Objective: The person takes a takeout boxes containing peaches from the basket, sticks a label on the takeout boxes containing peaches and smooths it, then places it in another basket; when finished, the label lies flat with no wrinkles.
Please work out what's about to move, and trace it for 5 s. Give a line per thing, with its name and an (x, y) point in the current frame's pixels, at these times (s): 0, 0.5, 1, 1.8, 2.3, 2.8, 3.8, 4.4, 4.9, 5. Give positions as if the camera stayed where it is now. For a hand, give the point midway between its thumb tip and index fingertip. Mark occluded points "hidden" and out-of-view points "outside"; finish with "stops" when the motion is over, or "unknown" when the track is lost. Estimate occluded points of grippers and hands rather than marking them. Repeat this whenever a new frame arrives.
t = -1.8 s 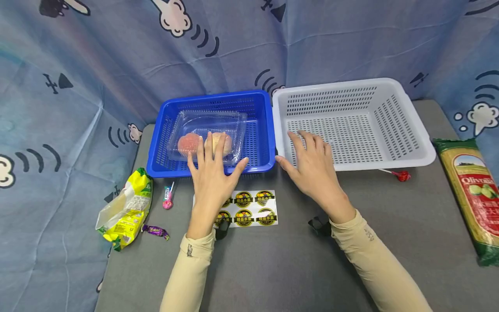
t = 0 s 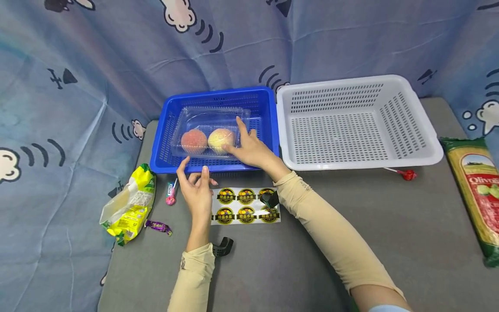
clear takeout box of peaches: (212, 133) (215, 128) (219, 128) (255, 117) (294, 131) (326, 155) (343, 196) (339, 209) stops
right hand: (239, 130) (243, 121) (250, 121) (301, 118) (346, 138) (386, 167) (412, 214) (404, 220) stops

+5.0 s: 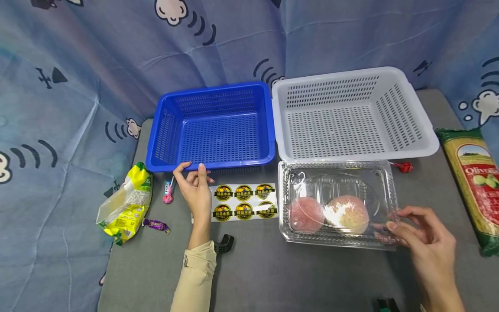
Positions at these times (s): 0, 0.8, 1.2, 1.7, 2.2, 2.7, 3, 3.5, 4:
left hand: (205, 163) (205, 163) (206, 163) (205, 163) (205, 163) (205, 164) (201, 169) (218, 186) (227, 194)
right hand: (401, 215) (395, 218) (395, 215) (396, 215) (394, 213) (397, 212) (397, 213) (385, 211) (387, 213)

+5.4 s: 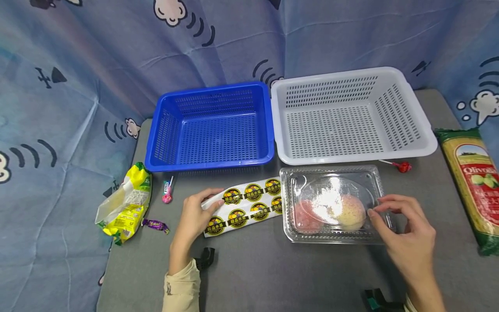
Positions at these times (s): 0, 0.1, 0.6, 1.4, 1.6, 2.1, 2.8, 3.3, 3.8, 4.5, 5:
white sheet of round labels: (243, 207) (244, 207) (247, 208) (255, 216) (255, 220) (258, 222) stops
round black and yellow label: (232, 197) (233, 197) (239, 197) (258, 202) (266, 207) (273, 208) (278, 211) (280, 212) (280, 213) (281, 215) (295, 211)
left hand: (232, 196) (233, 196) (238, 195) (255, 198) (261, 200) (267, 201) (272, 203) (274, 204) (275, 204) (273, 203) (266, 202)
right hand: (381, 211) (381, 211) (375, 212) (366, 217) (354, 217) (318, 213) (298, 214) (300, 211) (301, 211) (303, 211) (317, 208)

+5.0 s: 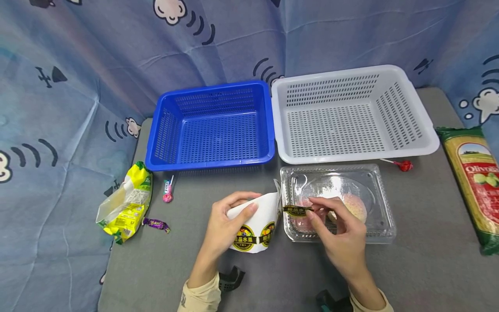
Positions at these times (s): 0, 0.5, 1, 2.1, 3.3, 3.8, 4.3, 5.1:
white sheet of round labels: (259, 223) (253, 214) (248, 205) (242, 204) stops
round black and yellow label: (296, 211) (322, 201) (336, 200) (339, 201) (334, 199) (331, 198) stops
left hand: (267, 201) (254, 196) (241, 190) (228, 191) (278, 194) (299, 200) (303, 203) (304, 203)
right hand: (317, 208) (344, 202) (356, 201) (357, 201) (349, 194) stops

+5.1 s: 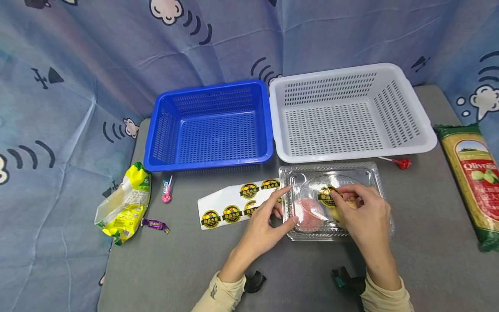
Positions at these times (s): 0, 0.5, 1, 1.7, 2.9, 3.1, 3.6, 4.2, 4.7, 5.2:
right hand: (344, 193) (345, 189) (349, 188) (337, 185) (351, 180) (351, 179) (337, 183) (345, 180) (355, 181) (375, 177)

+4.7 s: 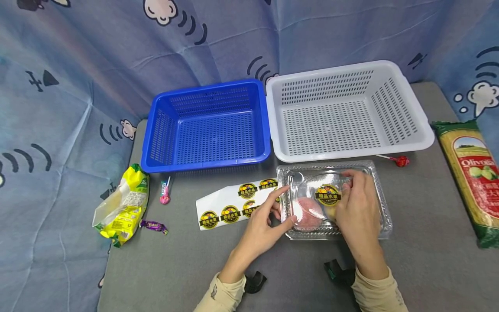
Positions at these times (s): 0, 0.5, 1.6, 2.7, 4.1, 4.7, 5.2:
clear takeout box of peaches: (334, 200) (333, 200) (338, 209) (349, 144) (327, 117) (329, 118) (332, 122)
round black and yellow label: (327, 194) (327, 194) (332, 201) (339, 139) (324, 102) (328, 104) (330, 108)
left hand: (301, 202) (300, 203) (302, 207) (297, 151) (301, 108) (306, 110) (309, 113)
right hand: (353, 179) (373, 176) (401, 141) unknown

